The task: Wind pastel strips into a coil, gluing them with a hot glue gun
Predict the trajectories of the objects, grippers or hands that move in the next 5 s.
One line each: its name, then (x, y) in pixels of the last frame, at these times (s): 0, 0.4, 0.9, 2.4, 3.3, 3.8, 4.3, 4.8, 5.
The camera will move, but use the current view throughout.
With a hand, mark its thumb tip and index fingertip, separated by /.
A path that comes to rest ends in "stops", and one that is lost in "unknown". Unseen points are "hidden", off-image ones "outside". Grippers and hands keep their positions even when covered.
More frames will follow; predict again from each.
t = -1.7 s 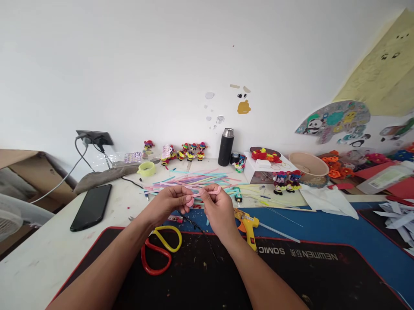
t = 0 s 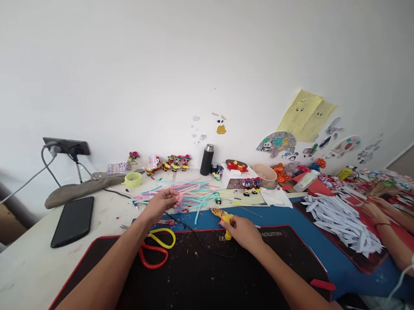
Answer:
pink strip coil: (179, 199) (178, 198) (177, 195) (173, 189) (179, 193) stops
yellow hot glue gun: (224, 218) (226, 217) (225, 217) (200, 194) stops
left hand: (183, 197)/(178, 195) (182, 196)/(178, 195) (180, 195)/(175, 192) (175, 189)/(170, 188) (181, 192)/(176, 191) stops
right hand: (222, 221)/(231, 229) (224, 218)/(232, 228) (225, 214)/(222, 224) (195, 195)/(191, 210) (196, 193)/(195, 209) (195, 193)/(196, 211) stops

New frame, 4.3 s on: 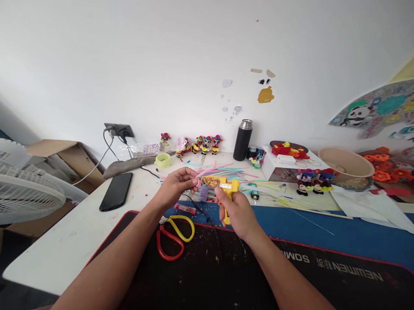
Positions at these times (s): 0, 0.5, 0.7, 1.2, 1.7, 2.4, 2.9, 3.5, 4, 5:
right hand: (215, 186)/(218, 207) (214, 188)/(218, 209) (213, 187)/(219, 211) (214, 188)/(219, 212) (213, 187)/(219, 213) (213, 188)/(221, 215) stops

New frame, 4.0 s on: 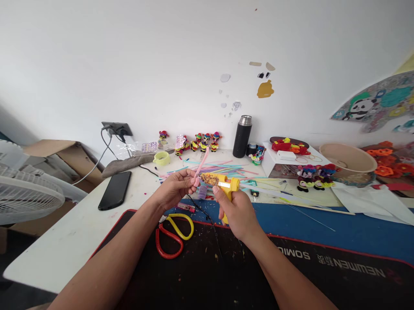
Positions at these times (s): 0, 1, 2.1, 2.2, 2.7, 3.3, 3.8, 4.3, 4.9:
pink strip coil: (197, 182) (196, 181) (196, 181) (196, 181) (195, 181) (192, 179) stops
yellow hot glue gun: (224, 184) (224, 184) (225, 185) (224, 185) (223, 184) (219, 182) (197, 200) (220, 245) (237, 240)
left hand: (198, 180)/(196, 177) (197, 179)/(195, 178) (197, 180)/(195, 178) (197, 180)/(195, 178) (196, 179)/(195, 177) (193, 177)/(192, 175) stops
right hand: (213, 185)/(222, 214) (213, 186)/(221, 213) (213, 186)/(221, 215) (213, 186)/(222, 215) (213, 186)/(222, 216) (217, 183)/(222, 210) (224, 189)/(221, 202) (248, 211)/(241, 225) (257, 217)/(256, 234)

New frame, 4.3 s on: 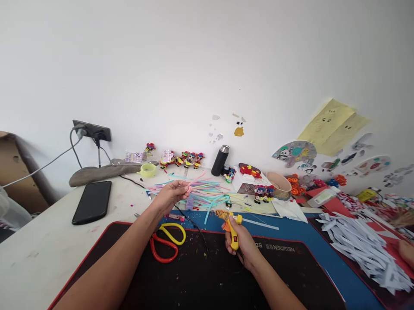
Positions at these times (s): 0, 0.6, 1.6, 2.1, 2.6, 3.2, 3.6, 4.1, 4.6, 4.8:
pink strip coil: (189, 189) (188, 190) (199, 200) (198, 200) (196, 196) (195, 193) (194, 191) (193, 190) (196, 195) (198, 199)
yellow hot glue gun: (231, 223) (231, 226) (237, 231) stops
left hand: (191, 188)/(188, 186) (192, 188)/(188, 186) (202, 202)/(199, 200) (202, 201)/(200, 197) (200, 194)/(198, 193) (196, 190)/(195, 188) (195, 190)/(194, 187) (195, 188)/(193, 185) (200, 196)/(197, 195) (201, 199)/(199, 198)
right hand: (229, 214)/(222, 227) (233, 220)/(231, 234) (205, 195)/(206, 201) (206, 198)/(203, 202) (204, 203)/(201, 208) (204, 206)/(201, 214) (204, 207)/(201, 215) (202, 210)/(198, 218) (213, 195)/(209, 201) (211, 190)/(207, 198)

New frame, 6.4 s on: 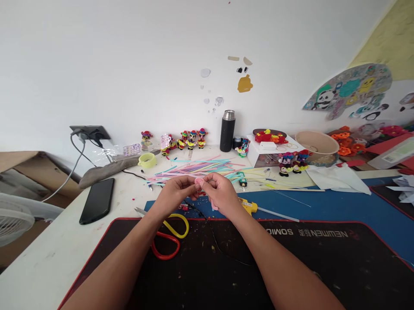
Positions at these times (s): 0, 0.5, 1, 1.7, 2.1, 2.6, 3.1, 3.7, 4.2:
left hand: (205, 186)/(201, 186) (203, 186)/(196, 192) (203, 185)/(199, 188) (199, 181)/(194, 186) (198, 181)/(196, 184) (198, 180)/(196, 182) (201, 187)/(198, 186) (200, 186)/(197, 188) (199, 185)/(192, 188)

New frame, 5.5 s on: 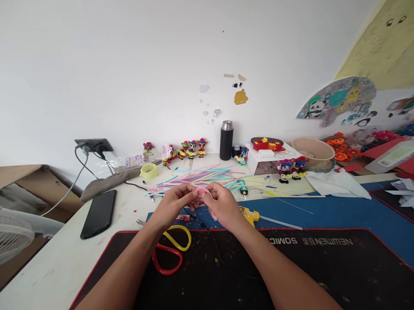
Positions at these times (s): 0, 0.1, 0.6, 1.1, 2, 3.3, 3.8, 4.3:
right hand: (197, 192)/(205, 197) (195, 194)/(205, 200) (194, 194)/(200, 200) (197, 191)/(202, 199) (197, 191)/(198, 196) (197, 193)/(198, 201) (196, 194)/(196, 204) (194, 197)/(192, 208)

